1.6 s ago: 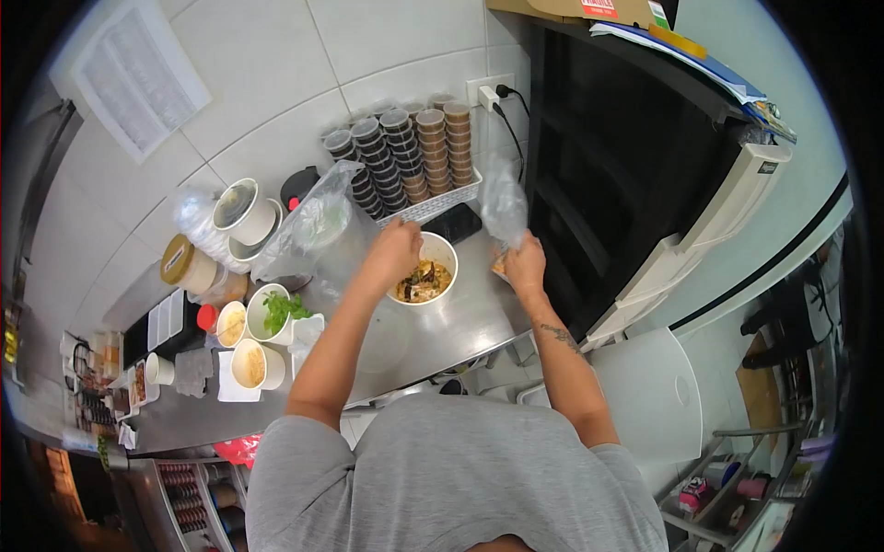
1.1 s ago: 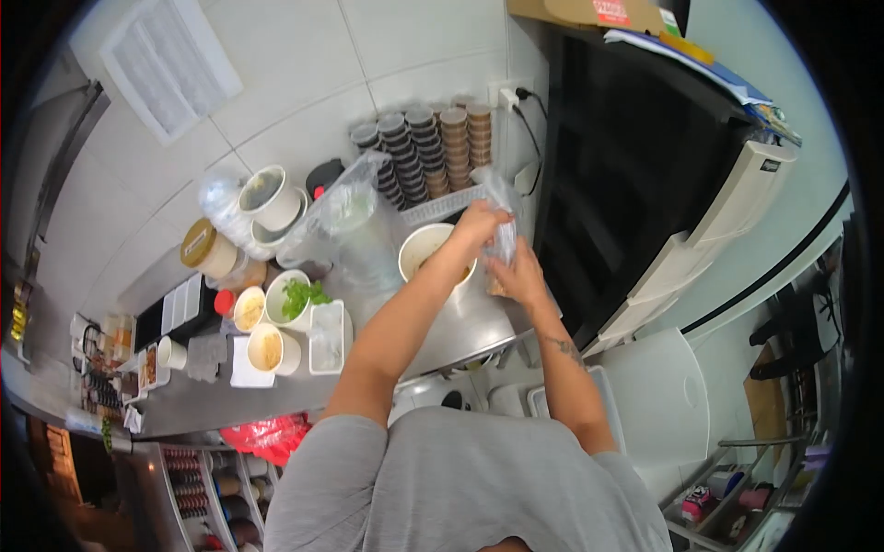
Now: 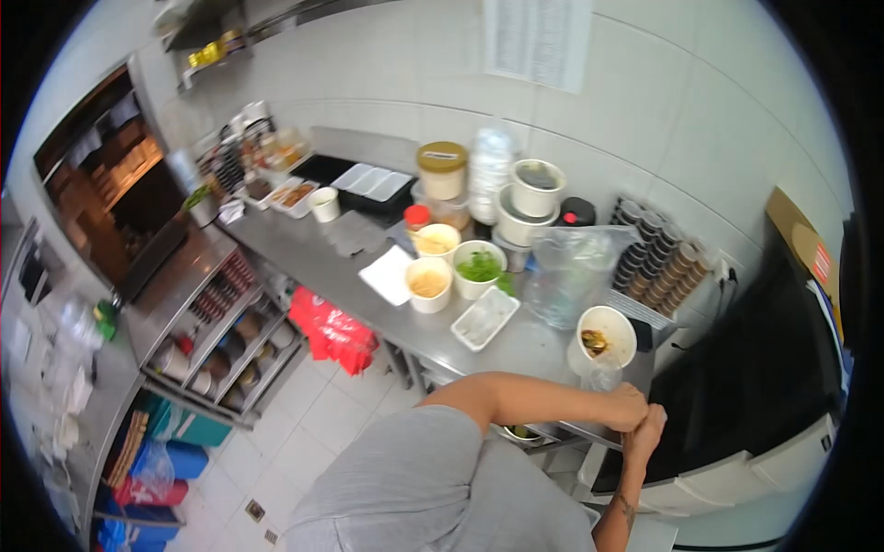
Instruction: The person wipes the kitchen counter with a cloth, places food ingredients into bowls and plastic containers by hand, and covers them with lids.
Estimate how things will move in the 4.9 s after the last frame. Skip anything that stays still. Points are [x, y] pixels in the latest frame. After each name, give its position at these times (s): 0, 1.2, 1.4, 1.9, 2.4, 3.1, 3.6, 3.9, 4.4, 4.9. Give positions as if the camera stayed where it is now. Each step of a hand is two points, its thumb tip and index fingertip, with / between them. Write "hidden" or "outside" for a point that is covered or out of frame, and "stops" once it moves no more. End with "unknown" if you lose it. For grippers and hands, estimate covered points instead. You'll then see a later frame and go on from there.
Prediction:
small clear plastic bag of food: [604, 381] [471, 450] [465, 447] [419, 493] [415, 497] [419, 502] [445, 485] hidden hidden hidden
left hand: [629, 424]/[627, 418] [440, 481]/[444, 479] [433, 496]/[437, 493] [424, 453]/[417, 464] [420, 473]/[422, 471] [438, 496]/[437, 484] [438, 496]/[436, 488] [448, 514]/[440, 506] [453, 525]/[452, 515] [456, 509]/[457, 504]
right hand: [626, 411]/[642, 411] [476, 465]/[470, 458] [467, 470]/[470, 460] [425, 485]/[413, 475] [423, 478]/[420, 471] [432, 493]/[432, 487] [444, 491]/[442, 492] [452, 506]/[450, 508] [451, 518]/[454, 509] [447, 507]/[453, 493]

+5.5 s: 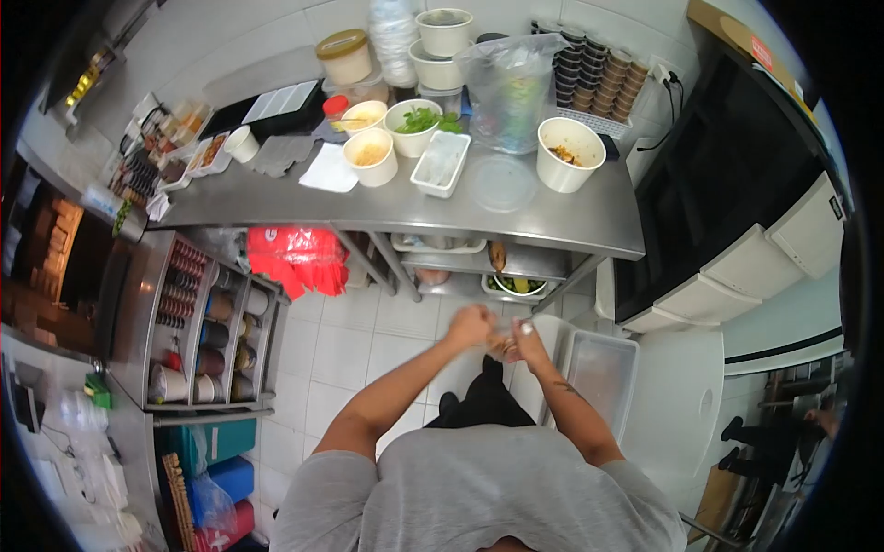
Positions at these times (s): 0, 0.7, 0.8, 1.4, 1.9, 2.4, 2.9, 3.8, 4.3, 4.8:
white paper bowl of leftover food: [568, 153] [568, 153] [568, 153] [568, 153] [568, 154] [602, 314] [552, 427] outside [700, 533] [736, 503]
clear round plastic lid: [501, 184] [501, 184] [501, 184] [501, 184] [501, 184] [503, 188] [599, 406] outside [722, 500] [786, 435]
steel pot lid: hidden [487, 266] [508, 291] hidden hidden hidden hidden hidden hidden hidden
left hand: [494, 316]/[486, 318] [457, 260]/[451, 270] [477, 291]/[469, 293] [522, 250]/[515, 251] [502, 298]/[496, 297] [501, 217]/[510, 208] [582, 379]/[584, 380] [653, 550]/[652, 546] [731, 489]/[730, 485] [787, 436]/[785, 433]
right hand: [511, 321]/[510, 327] [566, 235]/[558, 232] [566, 241]/[559, 240] [552, 256]/[552, 257] [595, 158]/[602, 157] [639, 319]/[642, 304] [582, 447]/[631, 437] outside [696, 549]/[705, 548] [733, 513]/[734, 515]

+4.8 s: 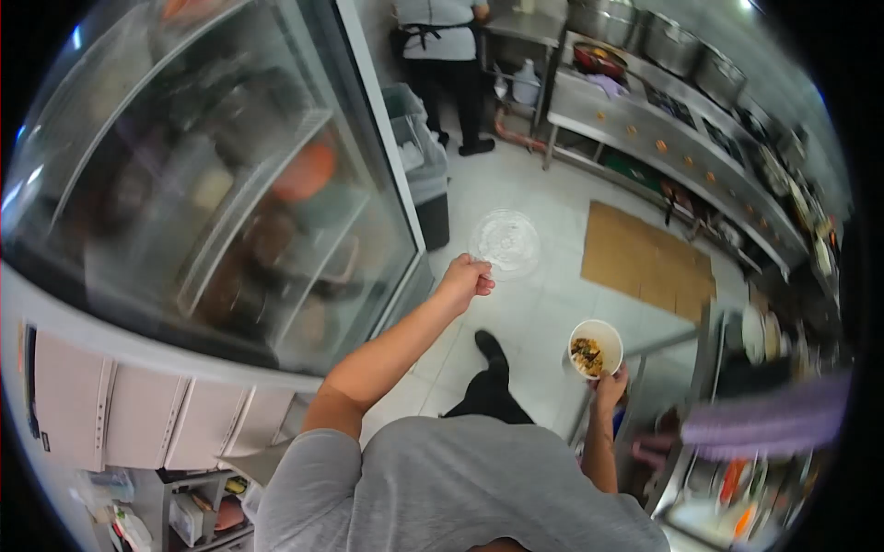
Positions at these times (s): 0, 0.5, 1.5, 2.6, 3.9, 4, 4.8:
white paper bowl of leftover food: [595, 351] [496, 165] hidden hidden hidden hidden hidden
clear round plastic lid: [506, 244] [401, 116] hidden hidden hidden hidden hidden
left hand: [490, 264]/[484, 265] [452, 181]/[446, 185] [468, 540]/[462, 541] outside outside outside unknown
right hand: [603, 371]/[614, 359] [514, 152]/[519, 139] [408, 468]/[396, 479] outside outside outside outside

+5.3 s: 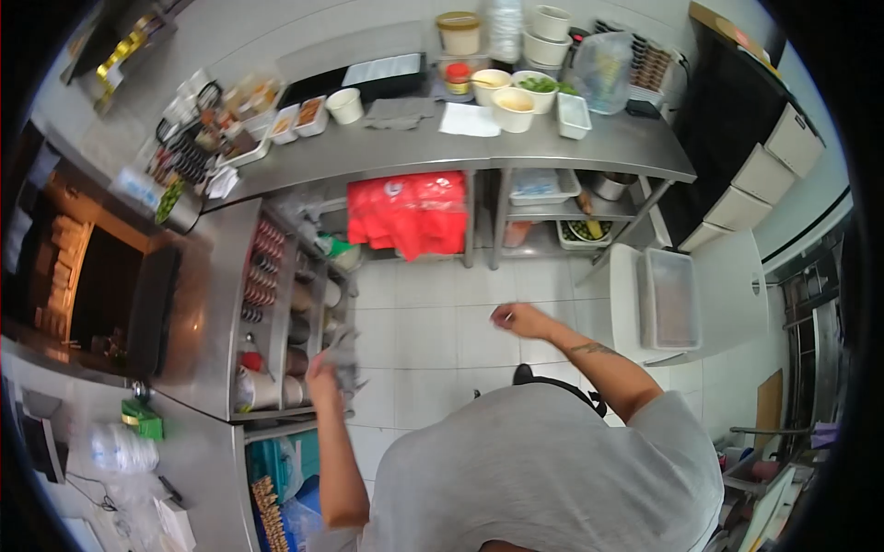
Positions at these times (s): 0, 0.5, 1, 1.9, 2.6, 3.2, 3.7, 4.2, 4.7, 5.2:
grey wiping cloth: [341, 363] [560, 165] [595, 127] [652, 155] [400, 159] [406, 140] [318, 146] [334, 144] stops
white rectangular plastic container: [573, 116] [573, 116] [667, 164] [680, 211] [663, 221] [603, 132] [582, 116] stops
crumpled clear plastic wrap: hidden [577, 109] [668, 159] [681, 204] [664, 215] [602, 126] [579, 110] stops
left hand: [330, 366]/[327, 351] [529, 156]/[533, 162] [606, 146]/[606, 128] [658, 173]/[673, 164] [411, 175]/[408, 160] [412, 153]/[416, 134] [329, 147]/[326, 140] [345, 61]/[345, 58] [360, 40]/[366, 33] [362, 56]/[366, 51]
right hand: [499, 323]/[495, 320] [594, 132]/[598, 146] [673, 187]/[675, 195] [682, 233]/[682, 242] [672, 242]/[674, 250] [615, 144]/[617, 154] [533, 110]/[537, 109] [447, 133]/[453, 120] stops

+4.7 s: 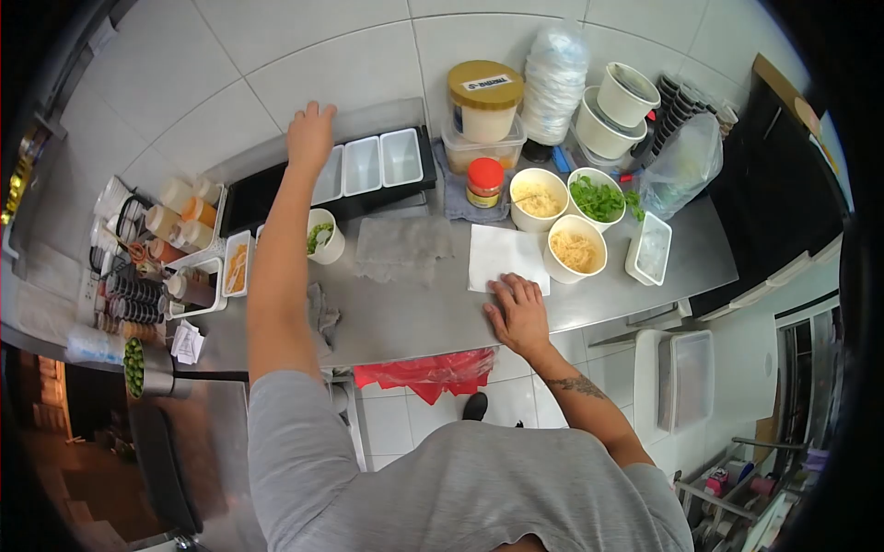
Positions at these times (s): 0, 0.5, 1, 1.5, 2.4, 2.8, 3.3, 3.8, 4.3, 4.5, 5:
white rectangular plastic container: [649, 248] [649, 248] [649, 248] [657, 302] [702, 516] [745, 486] [776, 464] [795, 441] [804, 419] [811, 404] [823, 368]
clear hinged lid of the condiment holder: [318, 132] [329, 163] [334, 122] [452, 140] hidden hidden hidden hidden hidden hidden hidden
crumpled clear plastic wrap: [652, 250] [652, 250] [652, 250] [656, 301] [698, 509] [739, 482] [780, 451] [797, 442] [824, 381] hidden hidden
white paper liner: hidden hidden hidden hidden hidden hidden [770, 465] [789, 447] [800, 420] [808, 404] [821, 369]
left hand: [323, 126]/[331, 112] [331, 162]/[338, 150] [350, 106]/[346, 89] [645, 328]/[654, 315] [678, 527]/[685, 519] [727, 494]/[726, 496] [780, 448]/[781, 449] [797, 438]/[799, 441] [824, 375]/[826, 379] [834, 323]/[836, 323] [818, 374]/[818, 370]
right hand: [492, 307]/[497, 285] [492, 311]/[499, 289] [627, 298]/[639, 295] [661, 334]/[662, 332] [687, 535]/[686, 533] [734, 505]/[733, 503] [768, 477]/[767, 476] [790, 453]/[789, 453] [799, 431]/[798, 431] [807, 415]/[806, 415] [819, 380]/[818, 381]

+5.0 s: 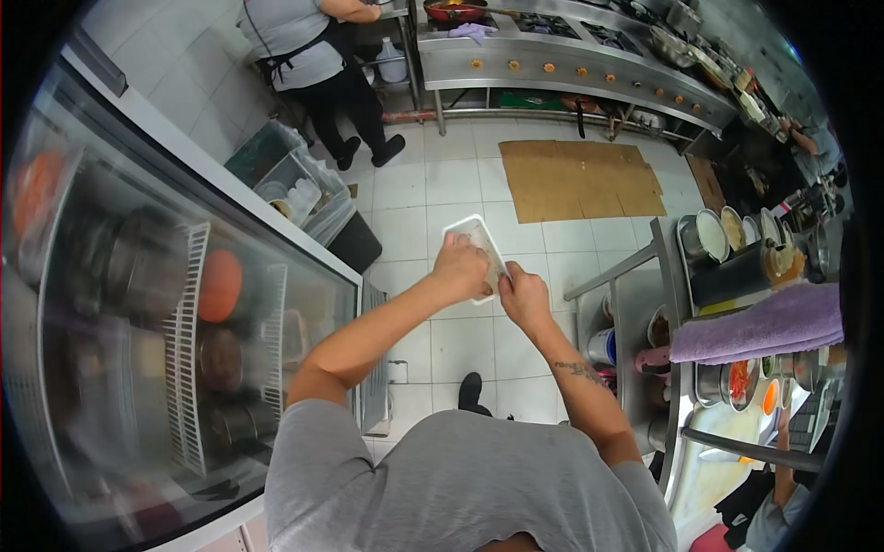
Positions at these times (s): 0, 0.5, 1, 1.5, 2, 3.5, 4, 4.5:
white rectangular plastic container: [475, 254] [450, 244] [425, 230] [438, 252] [443, 294] outside outside outside
white paper liner: [477, 251] [450, 236] [377, 163] [290, 155] hidden hidden hidden hidden
left hand: [482, 283]/[475, 269] [457, 270]/[462, 264] [386, 194]/[393, 185] [302, 162]/[298, 162] [378, 225]/[388, 210] outside outside outside
right hand: [503, 279]/[507, 274] [479, 266]/[480, 256] [453, 243]/[457, 240] [465, 268]/[468, 267] [472, 304]/[474, 295] outside outside outside

